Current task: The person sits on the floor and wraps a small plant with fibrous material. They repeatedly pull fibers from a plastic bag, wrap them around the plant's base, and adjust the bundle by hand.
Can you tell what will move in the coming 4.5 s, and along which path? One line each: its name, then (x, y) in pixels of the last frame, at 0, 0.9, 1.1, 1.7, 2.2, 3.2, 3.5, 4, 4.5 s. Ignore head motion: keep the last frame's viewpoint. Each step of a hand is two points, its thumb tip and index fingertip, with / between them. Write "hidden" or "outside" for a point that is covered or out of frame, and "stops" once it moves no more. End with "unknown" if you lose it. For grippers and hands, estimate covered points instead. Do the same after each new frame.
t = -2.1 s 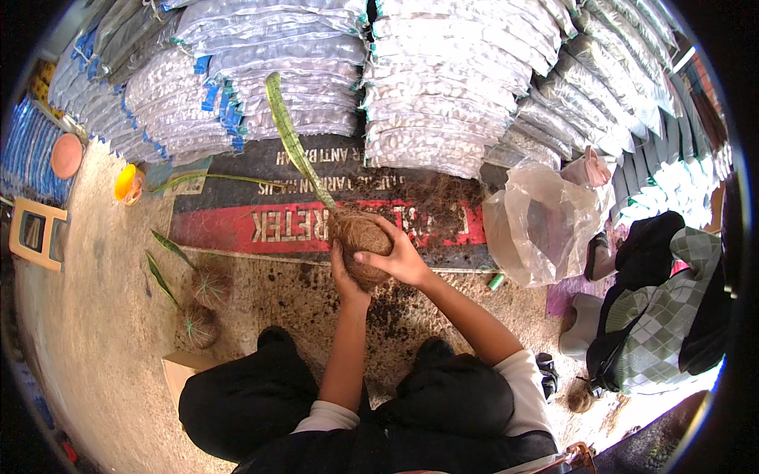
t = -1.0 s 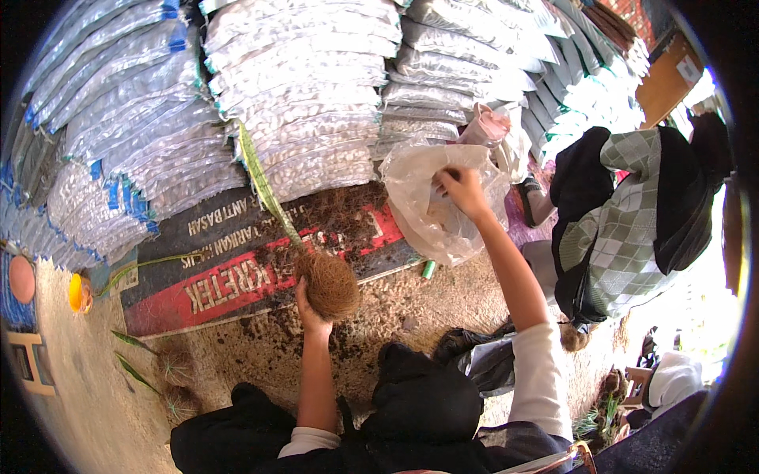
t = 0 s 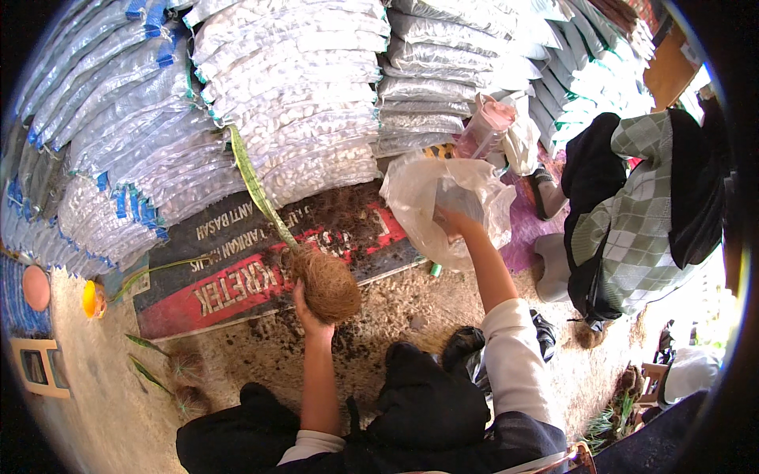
snake plant with coconut fiber ball: (324, 280) (324, 265) (325, 263) (326, 262) (310, 265) (269, 270) (285, 273) stops
translucent plastic bag: (447, 210) (441, 198) (437, 200) stops
tuft of brown coconut fiber: hidden (474, 173) (468, 170) (495, 125) (281, 80) (265, 259) (275, 268) stops
left hand: (294, 282)/(308, 267) (296, 268)/(311, 251) (294, 267)/(311, 250) (293, 265)/(309, 248) (275, 268)/(297, 248) (270, 289)/(278, 267) (261, 291)/(279, 268) (262, 294)/(271, 271) (277, 285)/(281, 264)
right hand: (439, 229)/(438, 215) (489, 173)/(485, 166) (495, 158)/(488, 146) (528, 121)/(527, 113) (361, 62)/(344, 32) (279, 297)/(261, 274) (304, 278)/(297, 265) (302, 273)/(279, 251) (292, 281)/(281, 246)

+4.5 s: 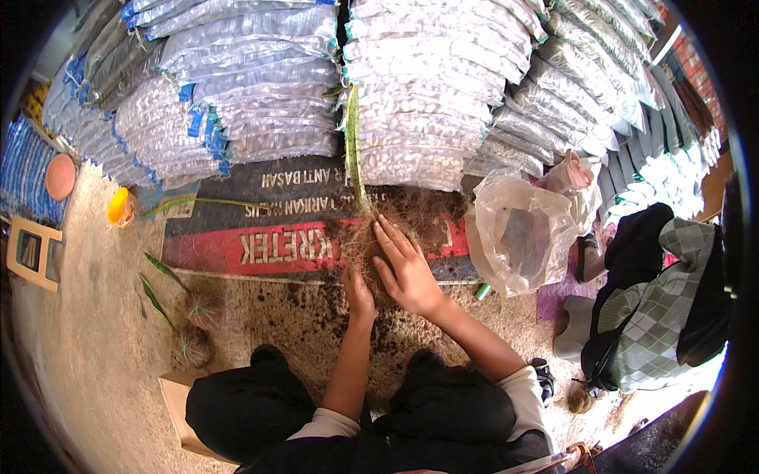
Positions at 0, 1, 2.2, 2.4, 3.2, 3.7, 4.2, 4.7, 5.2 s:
snake plant with coconut fiber ball: (369, 246) (380, 243) (362, 261) (365, 265) (374, 246) (355, 256) (341, 257) (348, 246) (350, 254)
left hand: (350, 259)/(358, 241) (376, 260)/(364, 225) (334, 259)/(350, 244) (333, 259)/(351, 245) (365, 259)/(357, 234) (324, 261)/(343, 242) (309, 264)/(324, 247) (319, 257)/(338, 242) (324, 259)/(338, 243)
right hand: (377, 262)/(381, 226) (371, 267)/(388, 235) (360, 279)/(366, 240) (363, 279)/(366, 243) (367, 270)/(380, 235) (368, 263)/(379, 223) (341, 289)/(360, 239) (349, 275)/(367, 233) (344, 264)/(348, 224)

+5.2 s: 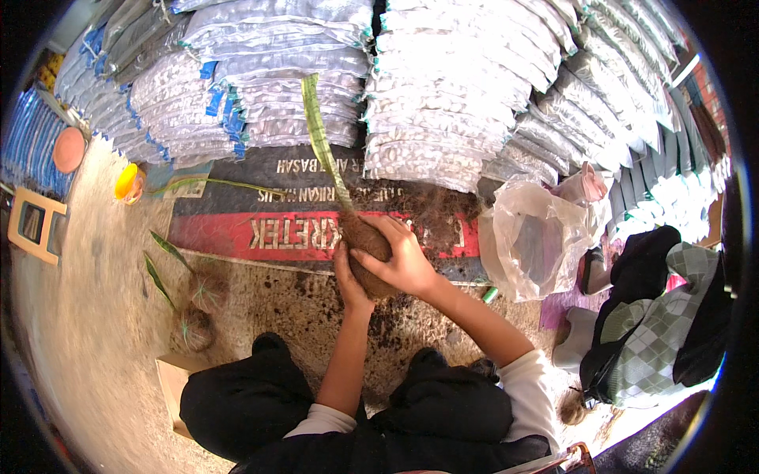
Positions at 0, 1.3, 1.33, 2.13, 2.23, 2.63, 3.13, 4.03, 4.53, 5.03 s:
snake plant with coconut fiber ball: (365, 245) (368, 251) (367, 250) (348, 250) (350, 250) (347, 242) (323, 258) (323, 261) stops
left hand: (337, 249)/(352, 234) (340, 243)/(360, 231) (339, 243)/(358, 230) (322, 251)/(336, 239) (325, 247)/(338, 237) (321, 253)/(332, 243) (312, 256)/(302, 267) (325, 242)/(298, 232) (447, 293)/(454, 279) (435, 328)/(437, 322)
right hand: (360, 255)/(366, 215) (364, 262)/(371, 226) (363, 261)/(370, 224) (361, 253)/(354, 249) (362, 250)/(357, 246) (360, 249)/(367, 238) (341, 279)/(346, 241) (383, 281)/(386, 259) (464, 418)/(466, 418) (350, 470)/(375, 471)

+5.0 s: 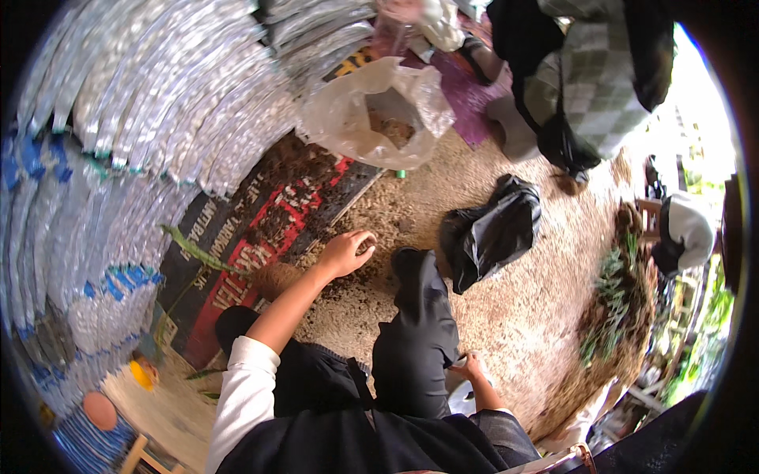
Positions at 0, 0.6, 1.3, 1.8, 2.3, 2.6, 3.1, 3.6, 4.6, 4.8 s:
small gray plastic stool: (463, 399) (464, 385) (386, 359) (388, 362) (385, 362) (393, 365) stops
left hand: (375, 249)/(373, 242) (383, 247)/(383, 242) (330, 224)/(329, 217) (306, 228)/(305, 219) (229, 314)/(220, 300) (266, 322)/(248, 293) (319, 312)/(289, 292) (205, 424)/(187, 403) (243, 381)/(234, 383) (260, 392)/(251, 393)
right hand: (446, 370)/(465, 353) (454, 393)/(438, 372) (427, 312)/(427, 294) (428, 299)/(428, 287) (437, 287)/(439, 282) (462, 229)/(466, 224) (309, 280)/(300, 255) (289, 307)/(287, 287) (257, 320)/(253, 314) (257, 326)/(253, 319)

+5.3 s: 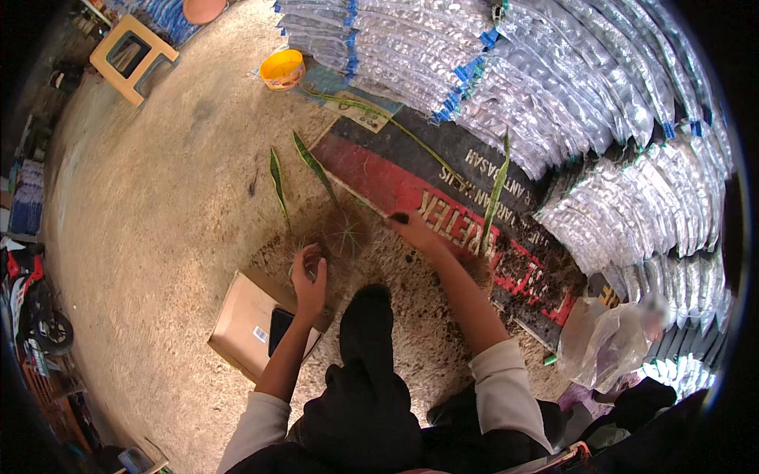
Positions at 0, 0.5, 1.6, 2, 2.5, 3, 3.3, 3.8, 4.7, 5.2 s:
thin green thread: (385, 218) (429, 206) hidden hidden hidden (612, 394) (577, 388) (564, 354) (588, 309) (583, 316)
left hand: (322, 260)/(317, 247) (422, 204)/(422, 173) (129, 106)/(131, 106) (47, 144)/(52, 137) unknown
right hand: (387, 221)/(388, 219) (448, 207)/(439, 196) (596, 133)/(597, 129) (607, 173)/(607, 168) (640, 278)/(641, 273) (649, 383)/(666, 326) (589, 399)/(586, 384) (598, 379)/(606, 343) (659, 340)/(650, 339) (651, 344)/(651, 344)

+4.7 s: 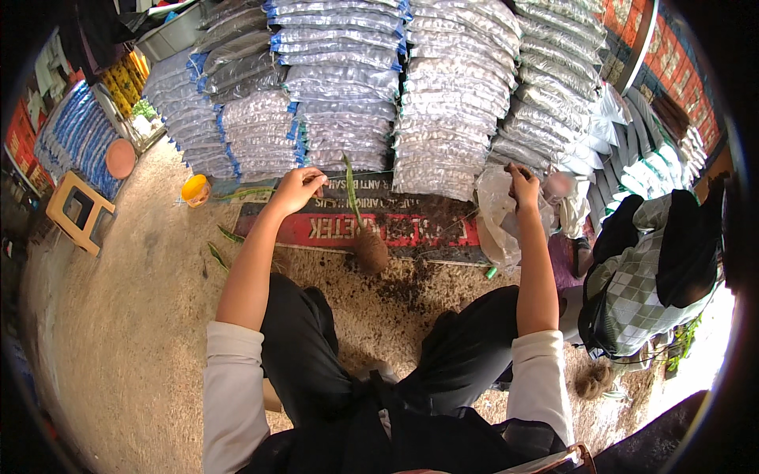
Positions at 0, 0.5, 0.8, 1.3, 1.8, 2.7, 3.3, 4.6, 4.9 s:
thin green thread: (409, 185) (414, 192) (425, 201) (400, 198) (378, 210) (364, 241) (396, 252) (385, 249) (387, 247)
left hand: (325, 177)/(326, 183) (318, 183)/(317, 188) (338, 199)/(333, 196) (392, 175)/(388, 175) (355, 193)/(363, 194) (342, 228)/(345, 226) (387, 255)/(388, 253) (381, 247)/(378, 245) (378, 244)/(377, 243)
right hand: (513, 162)/(508, 169) (519, 173)/(525, 176) (515, 176)/(525, 172) (437, 192)/(435, 169) (406, 228)/(403, 225) (387, 252)/(387, 248) (406, 251)/(401, 251) (394, 256)/(394, 246) (398, 252)/(398, 245)

